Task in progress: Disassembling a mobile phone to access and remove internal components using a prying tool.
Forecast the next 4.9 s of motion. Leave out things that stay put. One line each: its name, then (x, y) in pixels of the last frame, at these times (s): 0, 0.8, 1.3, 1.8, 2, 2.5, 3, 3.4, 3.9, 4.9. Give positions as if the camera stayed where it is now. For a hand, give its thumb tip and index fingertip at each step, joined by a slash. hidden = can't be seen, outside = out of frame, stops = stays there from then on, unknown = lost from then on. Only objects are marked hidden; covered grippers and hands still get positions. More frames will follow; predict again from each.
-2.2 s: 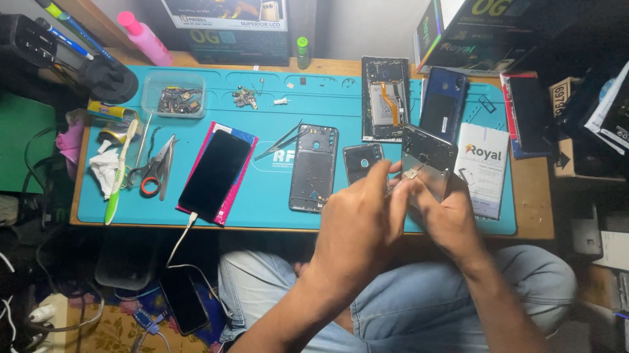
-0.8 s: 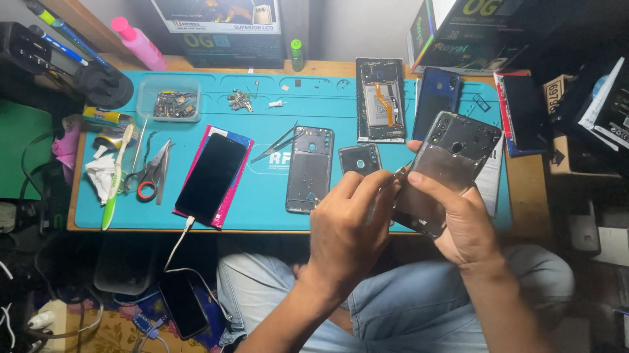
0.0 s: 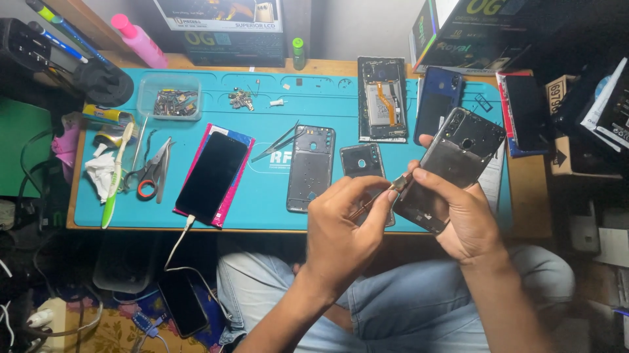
black smartphone with back cover removed: (448, 171) (440, 168) (437, 168) (434, 168) (434, 168) (431, 170) (435, 170) (452, 172) (453, 180) (438, 179)
slim metal precision screwdriver: (381, 196) (416, 197) (422, 195) (420, 194) (419, 191) (420, 191) (422, 189) (387, 181) (344, 220) (368, 206)
left hand: (390, 191)/(392, 185) (420, 199)/(425, 185) (428, 199)/(431, 164) (430, 191)/(411, 173) (436, 191)/(420, 148) (429, 195)/(422, 152) (429, 197)/(424, 179) (388, 182)/(391, 178) (347, 225)/(348, 215) (375, 211)/(374, 199)
right hand: (416, 173)/(422, 141) (418, 168)/(404, 161) (421, 186)/(404, 164) (425, 182)/(416, 167) (430, 186)/(404, 168) (421, 179)/(405, 173) (423, 179)/(408, 162) (426, 166)/(416, 164) (425, 172)/(419, 164) (407, 181)/(406, 154)

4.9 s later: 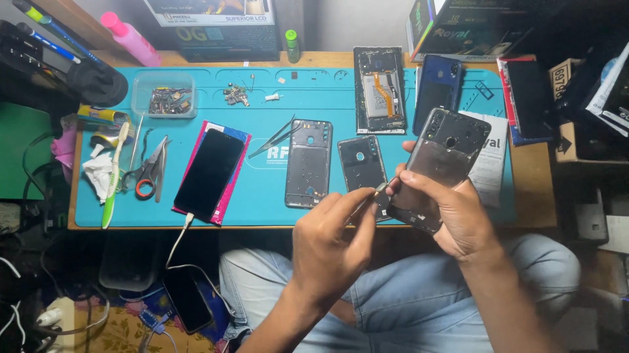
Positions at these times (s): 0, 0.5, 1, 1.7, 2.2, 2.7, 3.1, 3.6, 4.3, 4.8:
black smartphone with back cover removed: (437, 171) (437, 171) (438, 171) (429, 172) (425, 170) (426, 170) (426, 171) (427, 171) (432, 172) (437, 180)
slim metal precision screwdriver: (366, 201) (367, 203) (368, 205) (396, 188) (396, 187) (398, 183) (405, 178) (401, 182) (280, 180) (264, 172)
left hand: (372, 205)/(372, 193) (375, 203)/(381, 193) (376, 205)/(381, 195) (402, 193)/(407, 174) (408, 193)/(398, 157) (408, 182)/(396, 168) (402, 188)/(403, 177) (408, 189)/(406, 172) (280, 185)/(280, 169) (267, 173)/(263, 164)
right hand: (405, 174)/(405, 146) (408, 176)/(407, 146) (407, 176)/(408, 144) (407, 176)/(393, 163) (408, 178)/(399, 167) (412, 173)/(399, 163) (413, 173)/(398, 174) (416, 176)/(404, 167) (422, 167)/(427, 145) (453, 164)/(413, 162)

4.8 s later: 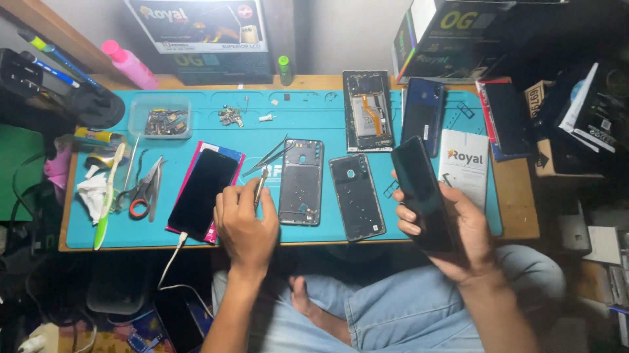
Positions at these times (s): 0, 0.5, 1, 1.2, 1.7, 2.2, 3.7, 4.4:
black smartphone with back cover removed: (425, 196) (424, 192) (433, 190) (441, 187) (509, 154) (539, 141) (497, 186) (507, 190)
slim metal precision screwdriver: (259, 190) (260, 189) (263, 185) (276, 171) (327, 147) (329, 137) (294, 200) (301, 213)
left hand: (262, 191)/(258, 183) (264, 190)/(259, 182) (267, 185)/(264, 177) (281, 174)/(276, 165) (330, 153)/(328, 141) (332, 141)/(329, 135) (283, 200)/(273, 187) (475, 227)/(477, 232)
right hand: (439, 180)/(401, 179) (460, 170)/(407, 169) (471, 168)/(420, 166) (476, 165)/(428, 162) (557, 133)/(491, 127) (584, 125)/(525, 110) (538, 169)/(481, 153) (563, 185)/(494, 164)

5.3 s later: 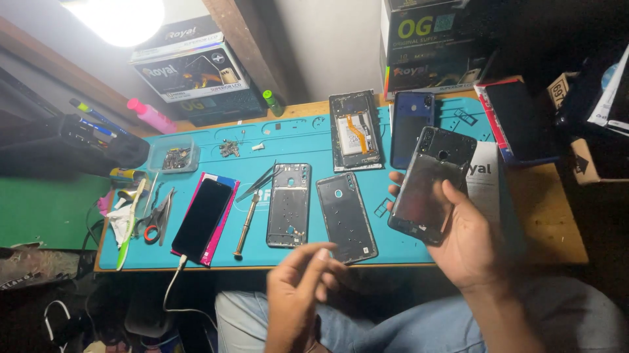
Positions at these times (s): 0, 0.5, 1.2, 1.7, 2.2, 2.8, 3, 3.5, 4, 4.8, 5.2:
black smartphone with back cover removed: (432, 184) (423, 185) (424, 185) (423, 187) (425, 187) (434, 190) (437, 193) (435, 202) (435, 202) (439, 200) (441, 198)
slim metal precision screwdriver: (248, 223) (247, 212) (275, 225) (307, 216) (319, 221) (327, 242) (322, 237) (368, 226) (372, 225) (373, 226) (373, 236)
left hand: (327, 252)/(336, 245) (245, 226)/(238, 215) (272, 229)/(279, 223) (305, 225)/(311, 211) (318, 228)/(322, 215) (322, 254)/(328, 240) (320, 249)/(323, 233) (367, 232)/(373, 225) (370, 233)/(376, 223) (370, 235)/(375, 224) (369, 244)/(377, 233)
right hand: (444, 182)/(409, 166) (447, 173)/(404, 163) (449, 174)/(409, 163) (451, 174)/(408, 162) (454, 173)/(408, 163) (444, 184)/(409, 166) (430, 193)/(410, 169) (393, 217)/(396, 186) (396, 213)/(396, 186) (397, 212)/(399, 183) (402, 211)/(406, 182)

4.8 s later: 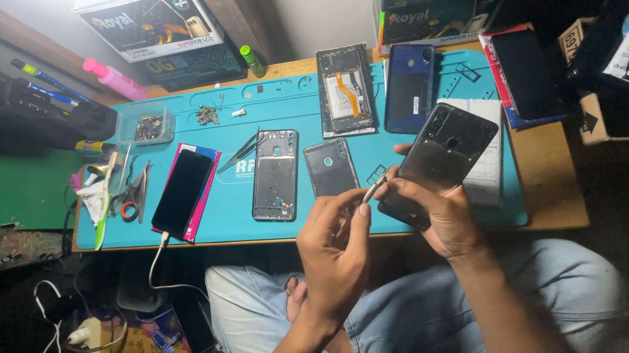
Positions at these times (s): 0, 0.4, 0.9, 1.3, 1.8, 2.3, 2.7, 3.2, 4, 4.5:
black smartphone with back cover removed: (438, 167) (441, 165) (443, 164) (444, 164) (443, 164) (461, 156) (459, 156) (459, 156) (463, 155) (467, 155)
slim metal precision screwdriver: (367, 197) (366, 208) (364, 209) (364, 211) (363, 212) (362, 217) (373, 217) (380, 217) (394, 204) (399, 202)
left hand: (363, 207)/(368, 194) (362, 216)/(371, 205) (360, 217)/(369, 208) (360, 217)/(369, 208) (361, 216)/(366, 204) (362, 221)/(368, 214) (374, 223)/(377, 216) (378, 223)/(383, 215) (398, 205)/(376, 234) (403, 202)/(379, 233)
right hand: (393, 181)/(395, 150) (398, 179)/(402, 148) (397, 182)/(402, 149) (399, 181)/(402, 148) (398, 184)/(398, 151) (421, 167)/(414, 133) (419, 168)/(413, 132) (418, 170)/(411, 132) (424, 169)/(417, 133) (427, 167)/(420, 131)

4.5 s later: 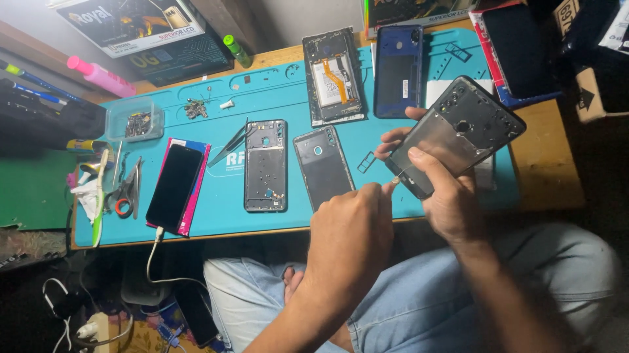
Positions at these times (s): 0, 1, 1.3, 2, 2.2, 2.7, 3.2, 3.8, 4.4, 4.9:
black smartphone with back cover removed: (455, 137) (433, 150) (433, 148) (437, 147) (439, 148) (420, 148) (414, 150) stops
slim metal precision screwdriver: (387, 189) (362, 184) (358, 184) (355, 193) (357, 193) (386, 188) (403, 182) (412, 169) (415, 170) (409, 171)
left hand: (391, 189)/(368, 221) (369, 183)/(366, 173) (365, 182)/(361, 175) (365, 191)/(362, 183) (363, 193)/(362, 186) (385, 194)/(393, 181) (402, 183)/(409, 173) (407, 189)/(400, 183) (420, 184)/(406, 135) (414, 181)/(405, 138)
right hand: (415, 151)/(407, 115) (387, 167)/(393, 133) (388, 165)/(394, 133) (392, 161)/(399, 132) (390, 162)/(395, 136) (401, 155)/(370, 154) (396, 162)/(370, 159) (399, 160)/(373, 159) (406, 167)/(390, 151) (417, 157)/(399, 142)

